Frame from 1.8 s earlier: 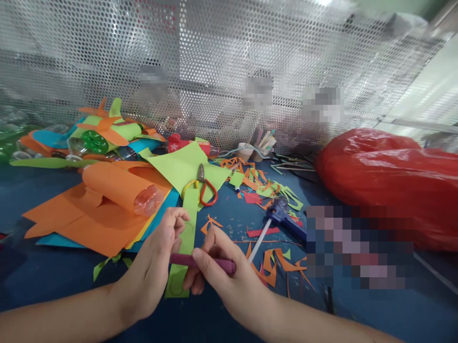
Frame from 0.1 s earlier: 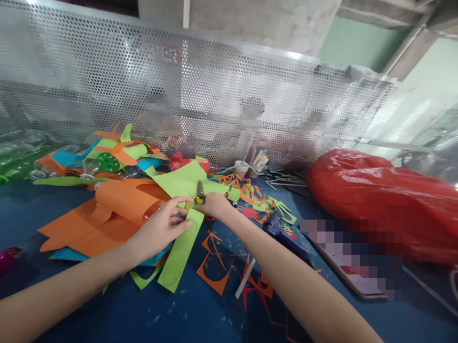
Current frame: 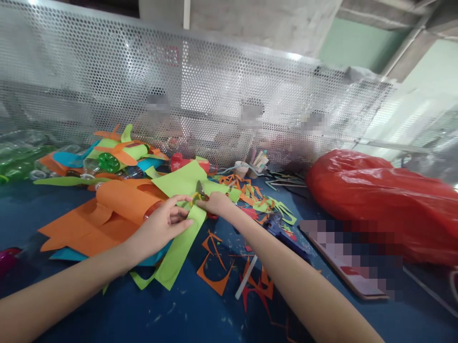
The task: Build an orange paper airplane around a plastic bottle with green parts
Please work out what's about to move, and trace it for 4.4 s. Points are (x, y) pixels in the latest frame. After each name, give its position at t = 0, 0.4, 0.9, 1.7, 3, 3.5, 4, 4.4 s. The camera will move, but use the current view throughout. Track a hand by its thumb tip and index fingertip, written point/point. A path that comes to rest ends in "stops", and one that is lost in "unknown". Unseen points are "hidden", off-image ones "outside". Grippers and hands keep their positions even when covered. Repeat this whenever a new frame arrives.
scissors with yellow and red handles: hidden (233, 183) (229, 190) hidden (214, 202) stops
light green paper strip: (180, 248) (209, 214) (182, 175) (207, 198) (191, 172) (194, 180) stops
left hand: (193, 219)/(191, 202) (201, 210)/(202, 204) (184, 163)/(181, 156) (206, 193)/(211, 179) (195, 173)/(198, 169) (197, 175)/(194, 168) (197, 175)/(191, 168) (197, 174)/(190, 167)

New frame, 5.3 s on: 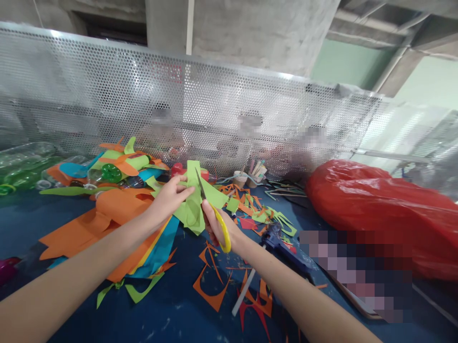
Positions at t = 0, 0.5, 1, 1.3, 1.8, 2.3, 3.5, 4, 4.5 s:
light green paper strip: (192, 192) (193, 192) (189, 191) (190, 192) (190, 188) (187, 184) (187, 177) (190, 178) (192, 181)
left hand: (196, 187)/(192, 180) (196, 187)/(191, 181) (195, 185)/(192, 181) (195, 186)/(191, 180) (190, 186)/(189, 182) (207, 195)/(200, 211) (190, 177)/(191, 186) (191, 181)/(191, 191) (195, 183)/(193, 194)
right hand: (202, 200)/(202, 222) (201, 203)/(203, 223) (202, 202)/(209, 221) (202, 203)/(210, 221) (202, 204)/(212, 221) (205, 196)/(213, 219) (202, 201)/(204, 224) (199, 206)/(203, 221) unknown

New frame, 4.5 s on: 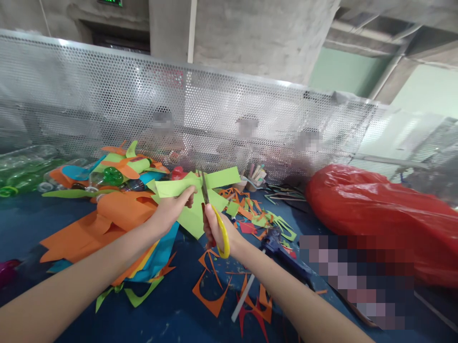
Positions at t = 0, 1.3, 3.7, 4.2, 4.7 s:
scissors with yellow and red handles: hidden (211, 212) (210, 216) (208, 218) (206, 220)
light green paper strip: (192, 185) (191, 185) (183, 180) stops
left hand: (196, 187)/(193, 198) (194, 185)/(193, 194) (188, 182)/(185, 192) (186, 179)/(183, 190) (189, 182)/(187, 192)

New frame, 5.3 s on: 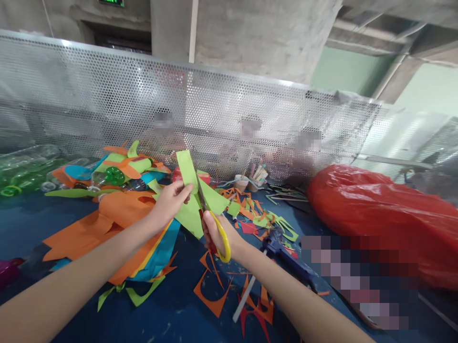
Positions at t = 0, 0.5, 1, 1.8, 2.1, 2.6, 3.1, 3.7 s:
scissors with yellow and red handles: (209, 218) (211, 218) (210, 217) (208, 220) (209, 219) (209, 218) (213, 215) (229, 198)
light green paper strip: (190, 179) (189, 181) (189, 183) (188, 187) (188, 186) (188, 186) (190, 185) (197, 200)
left hand: (194, 185)/(191, 194) (195, 184)/(192, 194) (196, 184)/(192, 195) (194, 183)/(189, 190) (195, 184)/(193, 189) (194, 185)/(193, 190) (196, 186)/(193, 191) (193, 183)/(200, 190)
right hand: (202, 210)/(205, 233) (202, 210)/(207, 230) (202, 210)/(208, 231) (197, 216)/(203, 238) (200, 214)/(203, 236) (200, 211)/(208, 231) (202, 208)/(208, 226) (214, 203)/(220, 205)

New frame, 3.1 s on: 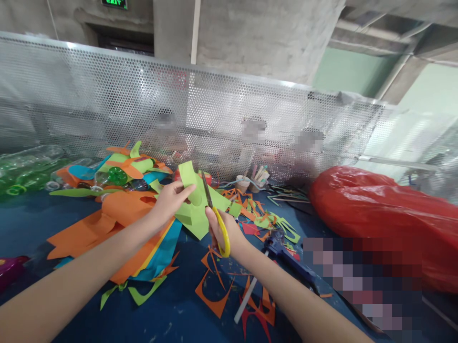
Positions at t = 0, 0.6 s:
scissors with yellow and red handles: (215, 215) (231, 199)
light green paper strip: (192, 186) (199, 201)
right hand: (204, 208)/(210, 227) (215, 204)/(222, 206)

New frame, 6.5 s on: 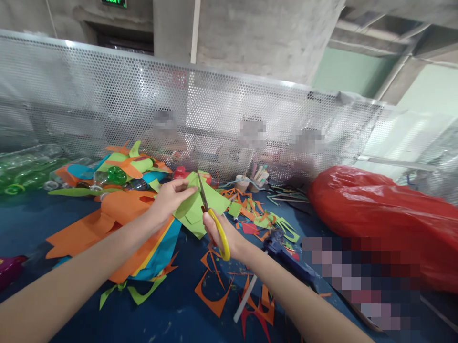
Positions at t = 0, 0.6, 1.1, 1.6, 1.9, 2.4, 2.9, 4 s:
light green paper strip: (196, 198) (194, 200) (193, 201) (198, 201) (199, 201) (198, 200) (192, 199) (186, 193)
left hand: (202, 188)/(199, 186) (200, 187)/(199, 189) (200, 187)/(199, 189) (202, 189)/(200, 191) (201, 189)/(201, 190) (201, 189)/(198, 192) (199, 186)/(197, 189) (188, 174)/(187, 175)
right hand: (201, 213)/(209, 227) (200, 215)/(210, 228) (202, 212)/(210, 228) (204, 210)/(206, 229) (206, 209)/(207, 232) (204, 208)/(206, 230) (205, 208)/(209, 229) (210, 205)/(215, 227)

